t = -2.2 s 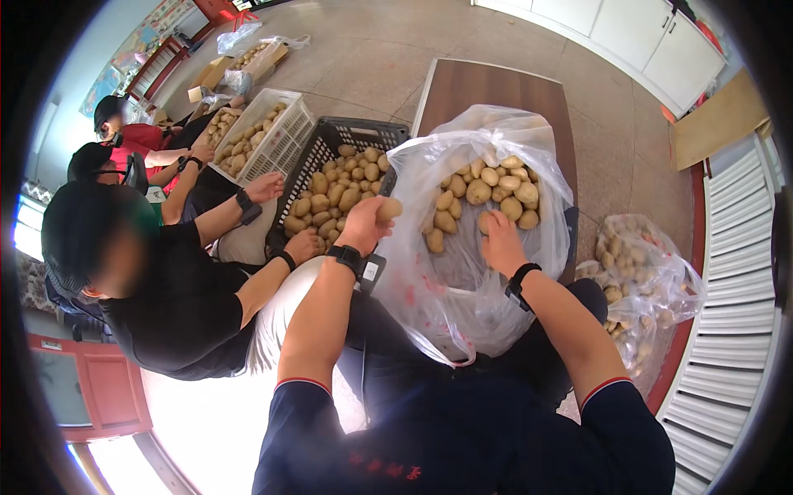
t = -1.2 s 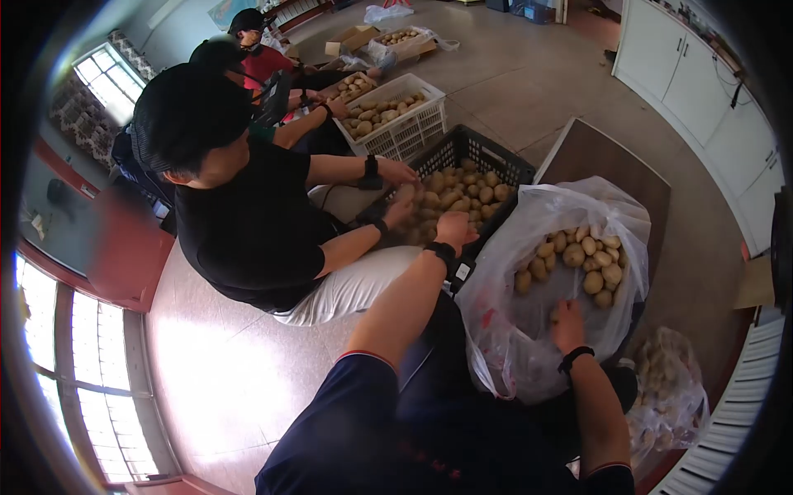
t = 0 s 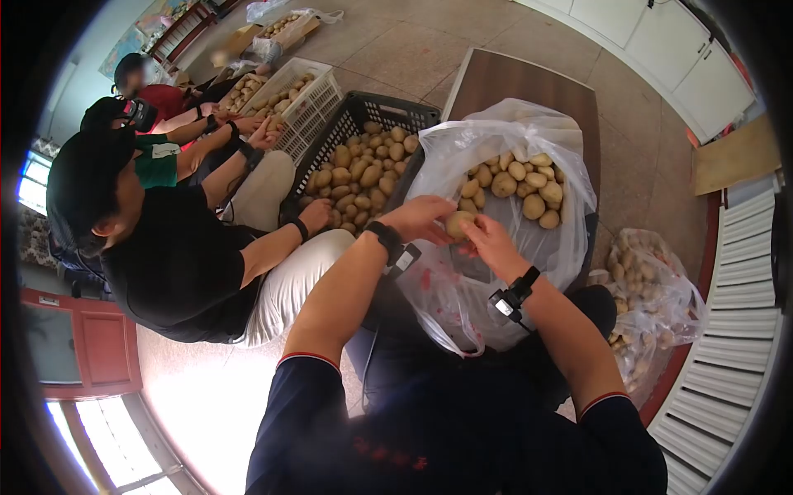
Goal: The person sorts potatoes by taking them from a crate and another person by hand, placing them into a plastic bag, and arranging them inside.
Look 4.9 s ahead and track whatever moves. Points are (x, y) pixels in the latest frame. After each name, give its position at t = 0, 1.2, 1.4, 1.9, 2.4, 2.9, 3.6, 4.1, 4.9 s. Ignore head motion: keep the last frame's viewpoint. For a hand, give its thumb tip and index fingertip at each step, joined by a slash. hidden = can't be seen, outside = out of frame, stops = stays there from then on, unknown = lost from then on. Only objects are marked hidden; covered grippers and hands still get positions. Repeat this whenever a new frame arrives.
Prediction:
yellow-brown potato: (460, 224) (408, 186) (404, 186) (401, 186) (407, 185) (404, 186) (403, 186) (384, 191) (361, 193)
left hand: (453, 204)/(456, 211) (402, 171)/(410, 178) (399, 171)/(407, 178) (394, 172)/(401, 178) (400, 171)/(406, 178) (397, 171)/(405, 178) (396, 172)/(403, 180) (377, 178)/(385, 184) (373, 205)/(364, 194)
right hand: (463, 223)/(460, 225) (601, 449)/(620, 479) (605, 450)/(622, 483) (549, 344)/(554, 332) (564, 410)/(561, 402) (543, 448)/(542, 439) (549, 460)/(550, 457) (529, 377)/(524, 370) (535, 206)/(546, 187)

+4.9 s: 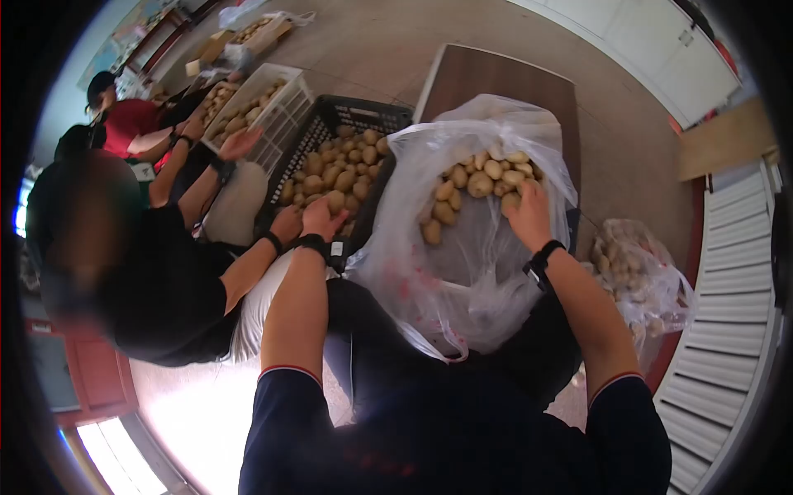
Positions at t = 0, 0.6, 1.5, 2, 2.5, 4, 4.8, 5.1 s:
yellow-brown potato: (333, 202) (345, 190) hidden hidden hidden hidden hidden hidden
yellow-brown potato: hidden hidden (509, 209) (494, 226) (497, 232) (365, 193) (341, 200) hidden
yellow-brown potato: (511, 204) (511, 204) (497, 231) (485, 250) (485, 253) (484, 250) (482, 257) (490, 252)
left hand: (346, 213)/(337, 202) (345, 188)/(347, 187) (365, 178)/(365, 180) (392, 186)/(392, 186) (385, 195)/(386, 195) (360, 183)/(366, 185) (334, 199)/(333, 187) (343, 194)/(344, 190)
right hand: (513, 206)/(524, 185) (516, 186)/(537, 163) (497, 219)/(511, 195) (488, 235)/(500, 210) (487, 238)/(498, 217) (490, 257)/(492, 238) (486, 272)/(484, 246) (490, 256)/(493, 239)

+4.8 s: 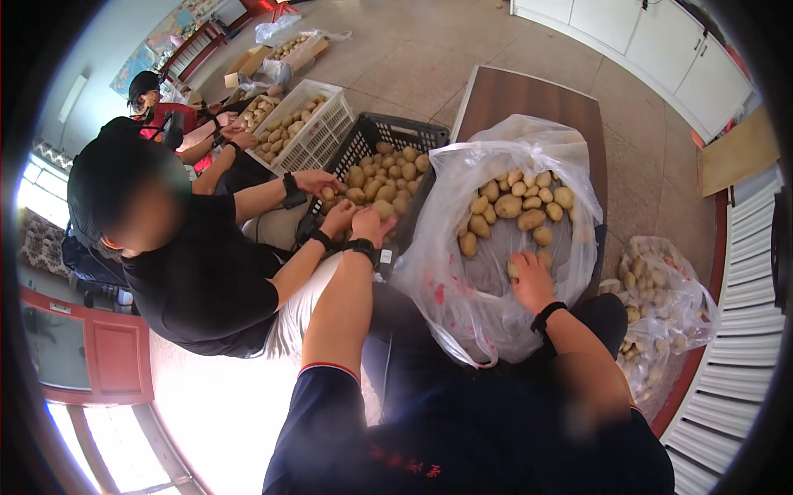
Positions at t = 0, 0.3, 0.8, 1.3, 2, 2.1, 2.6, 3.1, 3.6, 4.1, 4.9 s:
yellow-brown potato: (514, 267) (521, 263) (502, 252) (464, 243) (426, 209) (417, 207) (396, 209) (389, 215) hidden hidden hidden
yellow-brown potato: (544, 259) (544, 259) (544, 259) (544, 259) (540, 234) (538, 234) (526, 251) (526, 253) (522, 259) (500, 242) (453, 232)
left hand: (376, 209)/(375, 198) (386, 204)/(386, 200) (440, 202)/(440, 205) (472, 222)/(477, 234) (434, 215)/(433, 201) (427, 220)/(421, 198) (395, 200)/(396, 198) (385, 214)/(386, 210) (393, 198)/(396, 198) (440, 204)/(441, 208) (455, 218)/(461, 222)
right hand: (518, 281)/(516, 256) (522, 266)/(525, 250) (509, 252)/(501, 247) (473, 232)/(467, 245) (539, 244)/(550, 222) (537, 250)/(547, 226) (532, 264)/(526, 243) (529, 269)/(527, 245) (527, 270)/(526, 250) (499, 242)/(503, 235) (470, 239)/(469, 231)

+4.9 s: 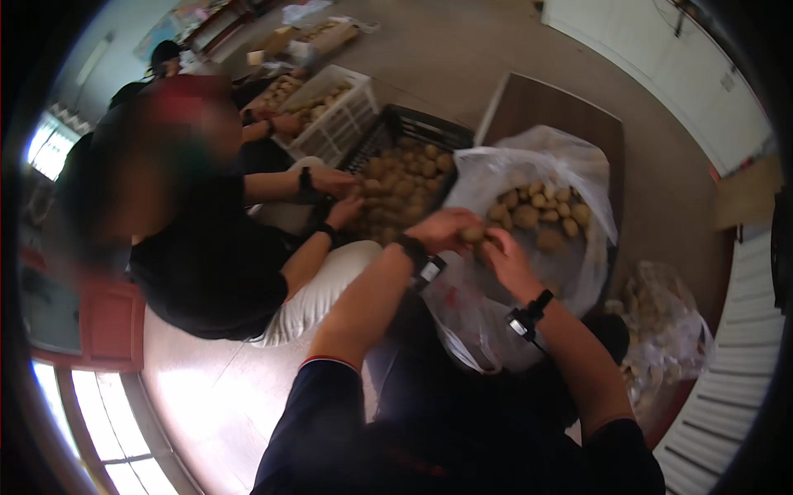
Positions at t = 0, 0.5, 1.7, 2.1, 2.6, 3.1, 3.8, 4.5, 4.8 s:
yellow-brown potato: (472, 233) (448, 208) (401, 204) hidden hidden hidden hidden hidden hidden
yellow-brown potato: hidden hidden (545, 279) (544, 275) (533, 271) (501, 234) (470, 213) (417, 203) (404, 206)
yellow-brown potato: (550, 240) (550, 240) (550, 240) (550, 240) (550, 240) (550, 240) (544, 249) (537, 259) (535, 264)
left hand: (475, 219)/(480, 224) (439, 191)/(446, 198) (392, 197)/(394, 192) (396, 208)/(395, 199) (426, 192)/(427, 192) (484, 217)/(486, 227) (468, 201)/(471, 204) (406, 193)/(410, 193) (398, 197)/(403, 196)
right hand: (487, 242)/(486, 233) (534, 276)/(540, 259) (551, 268)/(546, 263) (543, 271)/(540, 263) (529, 269)/(525, 268) (498, 231)/(491, 239) (531, 240)/(537, 221) (540, 273)/(546, 248) (539, 278)/(545, 254)

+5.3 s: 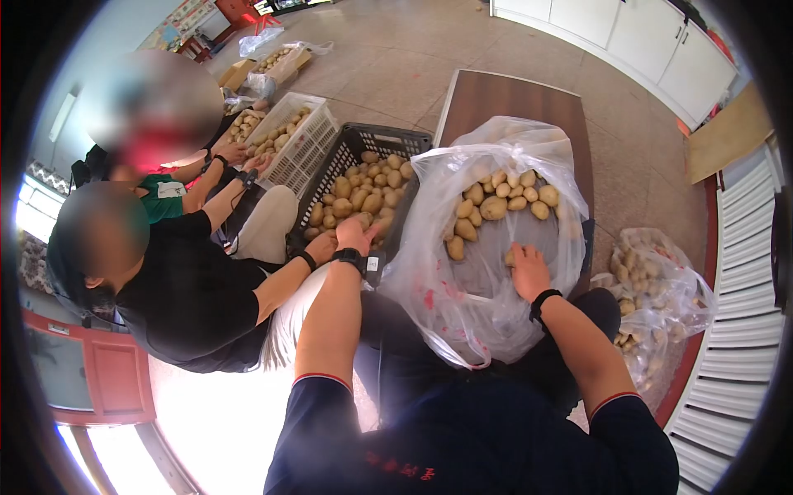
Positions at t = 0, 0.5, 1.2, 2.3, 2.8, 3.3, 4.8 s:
yellow-brown potato: (509, 257) (510, 261) (477, 239) (375, 210) hidden hidden hidden
left hand: (359, 215)/(362, 209) (353, 213)/(359, 214) (410, 207)/(413, 212) (365, 207)/(371, 205) (394, 211)/(392, 213) (411, 218)/(409, 221) (430, 237)/(420, 223)
right hand: (518, 268)/(516, 246) (518, 272)/(516, 250) (477, 247)/(475, 242) (477, 288)/(492, 274) (506, 287)/(514, 284) (518, 270)/(528, 266) (532, 288)/(531, 289)

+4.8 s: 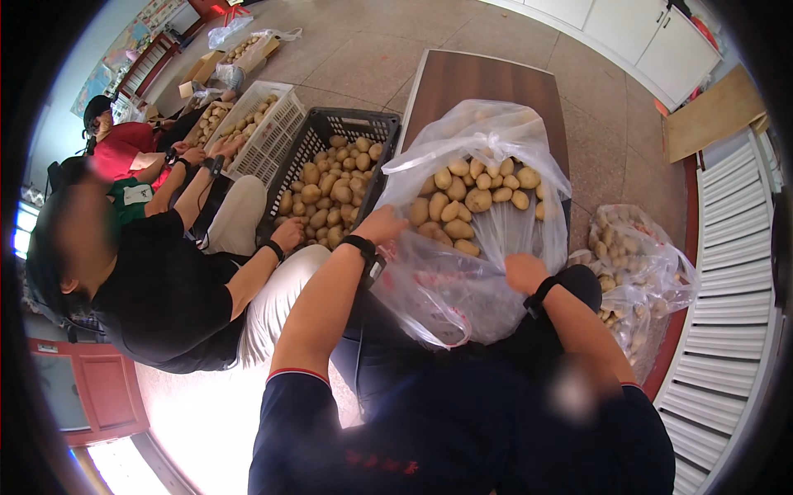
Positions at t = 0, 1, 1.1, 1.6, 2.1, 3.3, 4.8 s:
translucent plastic bag of potatoes: (475, 225) (471, 218) (471, 217) (461, 212) stops
yellow-brown potato: hidden (437, 241) (437, 241) (432, 235) (453, 229) (418, 215) hidden
yellow-brown potato: (466, 249) (466, 249) (466, 249) (466, 249) hidden hidden (469, 232)
left hand: (406, 224)/(395, 209) (411, 230)/(411, 232) (410, 231)/(409, 234) (407, 198)/(407, 203) (385, 182)/(389, 188) (417, 196)/(421, 205) (330, 193)/(330, 194)
right hand: (513, 271)/(512, 271) (453, 294)/(445, 286) (452, 301)/(443, 294) (440, 252)/(428, 238) (448, 249)/(445, 244) (426, 204)/(426, 208) (472, 242)/(472, 234)

